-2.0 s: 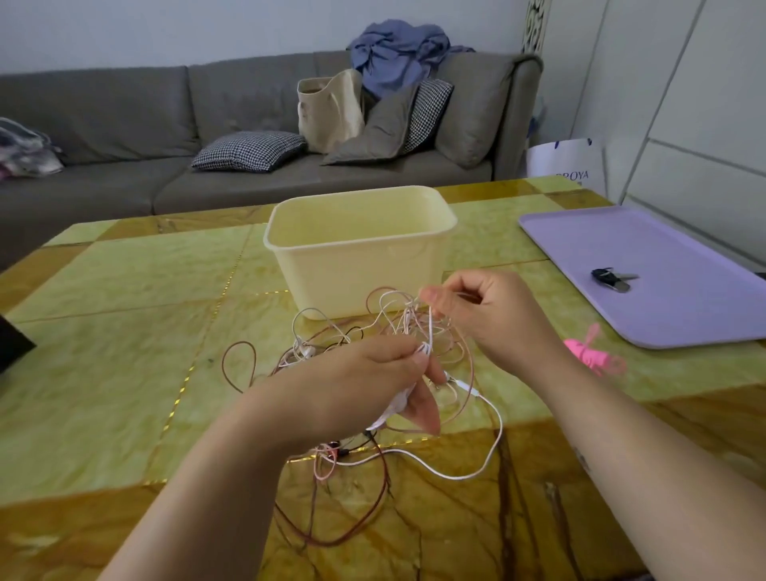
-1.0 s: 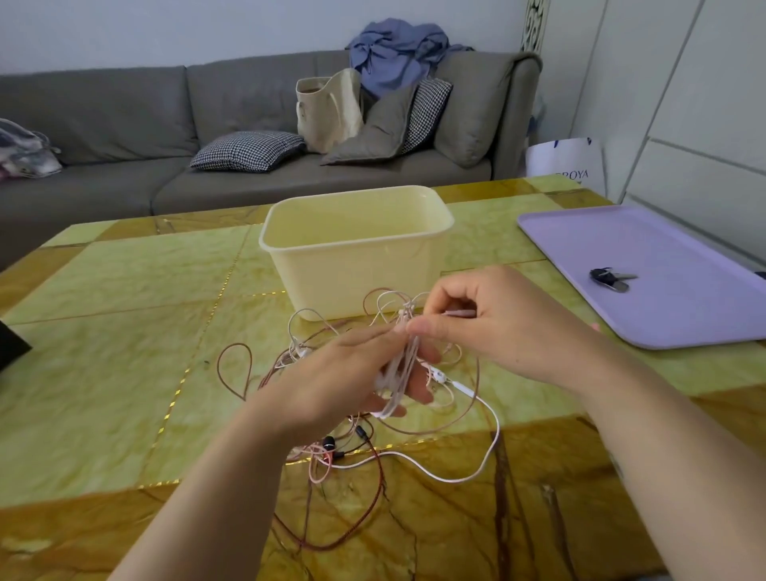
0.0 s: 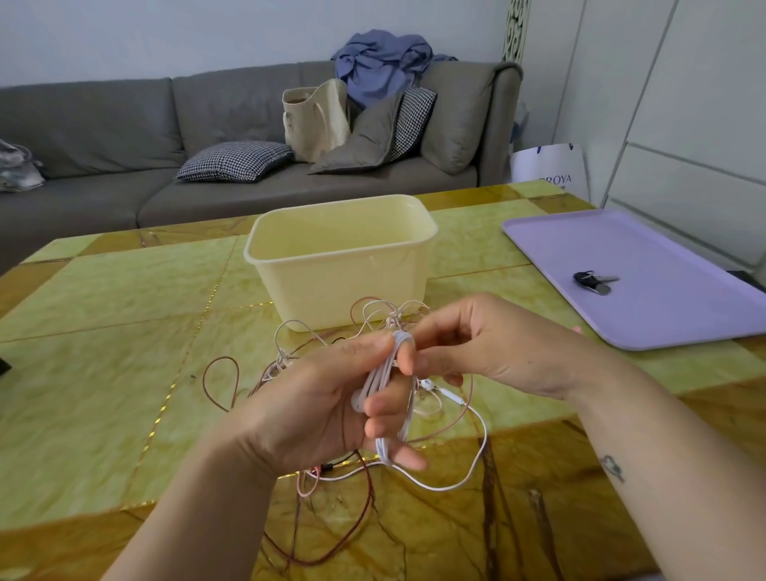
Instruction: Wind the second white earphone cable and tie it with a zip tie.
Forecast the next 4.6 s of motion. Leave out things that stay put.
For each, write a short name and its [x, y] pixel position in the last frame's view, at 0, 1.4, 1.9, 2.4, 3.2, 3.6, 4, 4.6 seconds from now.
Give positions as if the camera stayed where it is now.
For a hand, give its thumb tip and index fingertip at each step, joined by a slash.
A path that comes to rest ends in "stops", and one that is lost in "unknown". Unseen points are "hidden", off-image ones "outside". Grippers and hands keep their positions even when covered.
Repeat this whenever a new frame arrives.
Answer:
coiled white earphones: [387, 383] [410, 358] [425, 338] [435, 404] [426, 368] [444, 369] [463, 357] [460, 339]
left hand: [406, 339]/[417, 370] [391, 344]/[418, 354] [400, 330]/[430, 330] [433, 395]/[437, 317] [427, 343]/[444, 398] [444, 364]/[426, 389] [443, 357]/[430, 369] [448, 347]/[464, 383]
right hand: [400, 368]/[383, 366] [415, 330]/[407, 334] [424, 303]/[416, 308] [400, 361]/[383, 369] [429, 349]/[412, 350] [444, 352]/[429, 356] [473, 345]/[460, 348] [572, 380]/[579, 369]

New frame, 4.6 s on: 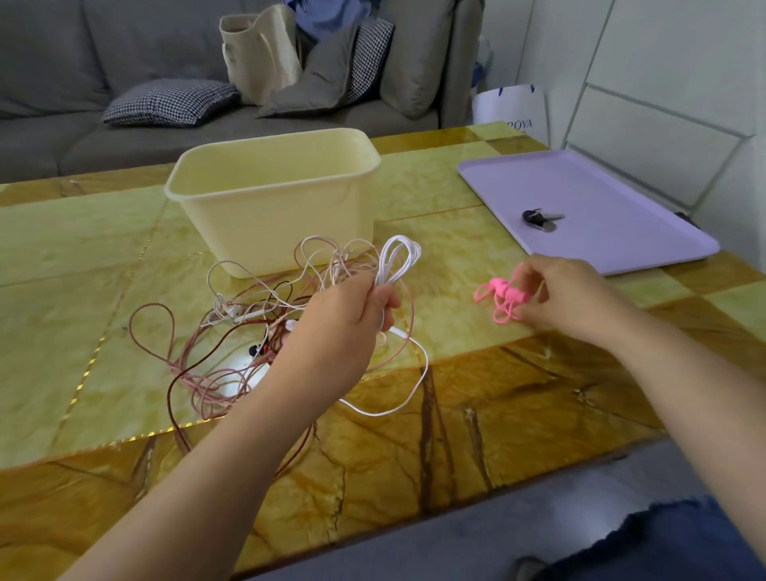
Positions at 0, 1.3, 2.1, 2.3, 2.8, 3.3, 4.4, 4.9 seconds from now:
coiled white earphones: [393, 266] [388, 260] [383, 258] [387, 258] [378, 254] [331, 233] [325, 235] [280, 212]
pink cable tie: [507, 297] [500, 291] [512, 297] [525, 293] [434, 285] [334, 263] [302, 251] [302, 249]
left hand: [382, 276]/[396, 309] [379, 271]/[395, 304] [373, 267]/[390, 301] [380, 272]/[396, 304] [372, 268]/[400, 294] [330, 246]/[356, 278] [319, 249]/[321, 289] [284, 227]/[306, 266]
right hand: [511, 310]/[517, 298] [498, 308]/[506, 295] [505, 306]/[504, 305] [509, 298]/[507, 291] [427, 299]/[430, 275] [350, 279]/[349, 256] [318, 278]/[325, 258] [365, 251]/[354, 225]

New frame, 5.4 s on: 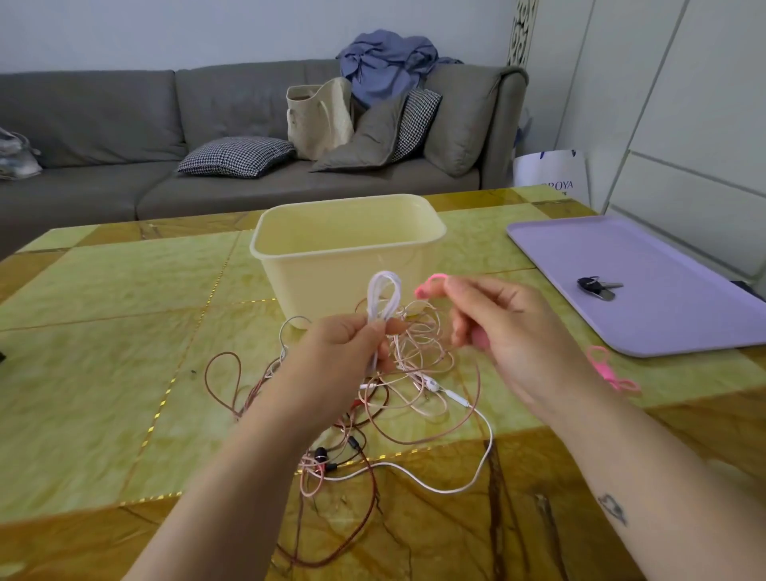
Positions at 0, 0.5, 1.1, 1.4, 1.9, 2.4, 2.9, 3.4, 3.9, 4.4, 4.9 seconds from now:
coiled white earphones: [382, 302] [431, 315] [391, 312] [446, 338] [492, 438] [462, 379] [400, 322] [436, 338] [430, 343] [425, 335] [431, 331]
pink cable tie: [431, 283] [406, 334] [389, 313] [431, 328] [464, 391] [441, 360] [398, 322] [430, 335] [430, 351] [432, 336] [433, 330]
left hand: [378, 316]/[409, 333] [419, 347]/[432, 373] [388, 293]/[410, 303] [448, 326]/[458, 339] [485, 409]/[467, 439] [447, 357]/[440, 373] [394, 302]/[419, 308] [438, 329]/[448, 349] [448, 346]/[452, 347] [457, 337]/[465, 350] [442, 332]/[448, 335]
right hand: [446, 280]/[420, 293] [412, 329]/[385, 322] [421, 320]/[413, 313] [438, 356]/[436, 349] [464, 383]/[454, 374] [448, 355]/[449, 355] [403, 349]/[397, 335] [466, 346]/[447, 331] [445, 355]/[425, 346] [447, 343]/[433, 334] [441, 326]/[433, 327]

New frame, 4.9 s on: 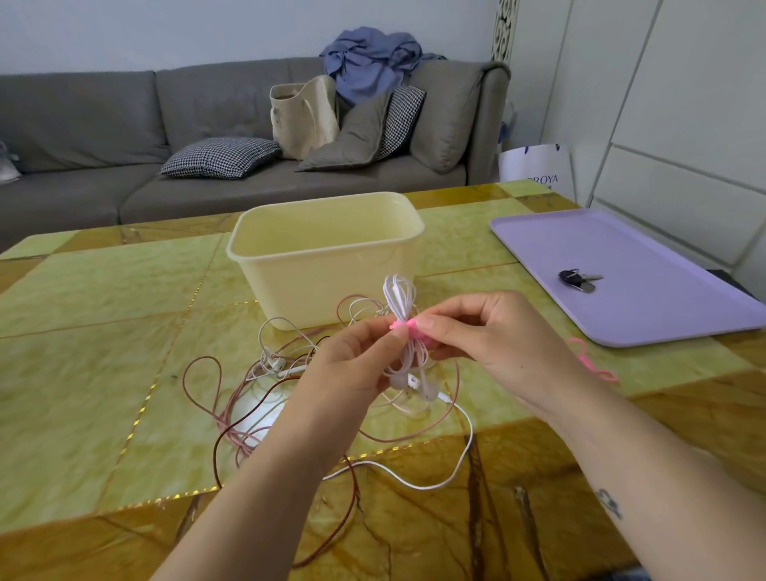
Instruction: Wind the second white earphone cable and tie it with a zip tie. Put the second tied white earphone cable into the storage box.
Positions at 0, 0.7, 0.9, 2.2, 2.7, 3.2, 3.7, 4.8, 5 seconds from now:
coiled white earphones: [405, 328] [396, 343] [389, 339] [328, 227] hidden hidden hidden hidden hidden
pink cable tie: [407, 327] [405, 341] [393, 336] [333, 233] hidden hidden hidden hidden hidden
tangle of white, pink and dark red earphones: [299, 389] [299, 389] [299, 389] [299, 389] [300, 412] [325, 416] [313, 415] [310, 431] [316, 425]
left hand: [414, 329]/[422, 332] [403, 347]/[406, 341] [395, 346]/[403, 340] [287, 399]/[301, 360] [317, 378]/[331, 340] [340, 375]/[343, 386] [245, 326]/[277, 314] [277, 320]/[290, 304] [201, 308]/[217, 285]
right hand: [414, 323]/[406, 324] [409, 338]/[400, 338] [402, 349]/[393, 343] [328, 217]/[334, 191] [410, 347]/[385, 342] [384, 372]/[355, 381] [428, 299]/[431, 307] [425, 291]/[406, 300] [492, 278]/[464, 287]

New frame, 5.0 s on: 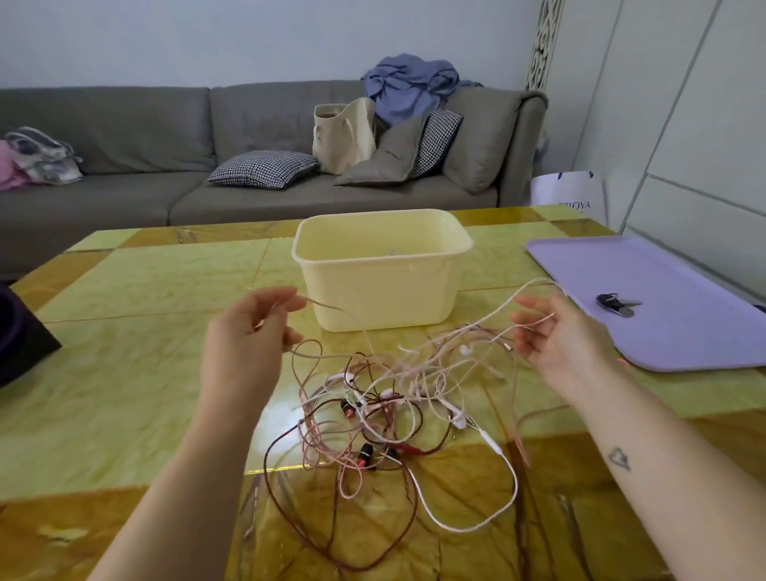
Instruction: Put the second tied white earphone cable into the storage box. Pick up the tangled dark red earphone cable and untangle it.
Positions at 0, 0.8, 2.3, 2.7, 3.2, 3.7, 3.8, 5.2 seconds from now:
tangle of white, pink and dark red earphones: [385, 413] [410, 406] [354, 350] [383, 322] [361, 281] [342, 276] [347, 278] [400, 258]
left hand: [282, 302]/[297, 283] [437, 401]/[439, 382] outside outside/[362, 45] [383, 149]/[393, 153] [298, 157]/[317, 184] [314, 148]/[334, 179] [399, 158]/[412, 131]
right hand: [541, 294]/[513, 301] [469, 289]/[443, 334] [332, 180]/[340, 204] outside/[380, 6] outside outside [541, 12]/[510, 2] [447, 18]/[451, 33]

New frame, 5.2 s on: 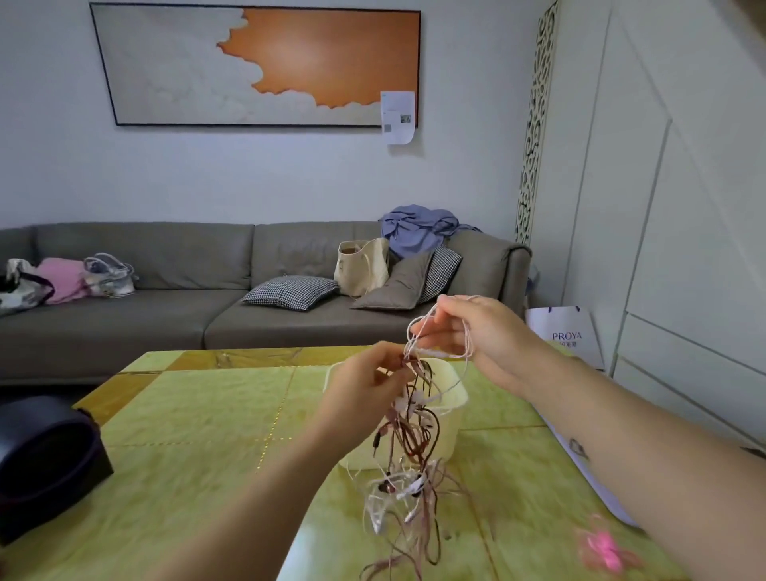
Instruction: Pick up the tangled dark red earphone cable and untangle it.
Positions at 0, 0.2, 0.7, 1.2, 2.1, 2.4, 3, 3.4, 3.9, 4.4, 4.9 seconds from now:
tangle of white, pink and dark red earphones: [409, 449] [383, 446] [399, 460] [379, 460] [386, 461] [402, 444] [416, 464] [408, 476] [402, 489] [411, 498] [419, 496]
left hand: [409, 369]/[418, 360] [409, 345]/[410, 347] [406, 371]/[411, 376] [373, 376]/[386, 386] [399, 390]/[399, 397] [349, 397]/[366, 403] [415, 383]/[415, 365] [417, 384]/[418, 383] [401, 405]/[406, 406] [416, 417]/[411, 409] [393, 415]/[403, 410]
right hand: [437, 298]/[438, 320] [457, 314]/[460, 326] [444, 301]/[445, 333] [431, 330]/[439, 363] [415, 348]/[415, 359] [449, 323]/[449, 342] [409, 353]/[412, 366] [416, 362]/[418, 379] [454, 398]/[482, 411] [419, 391]/[423, 398] [431, 387]/[434, 396]

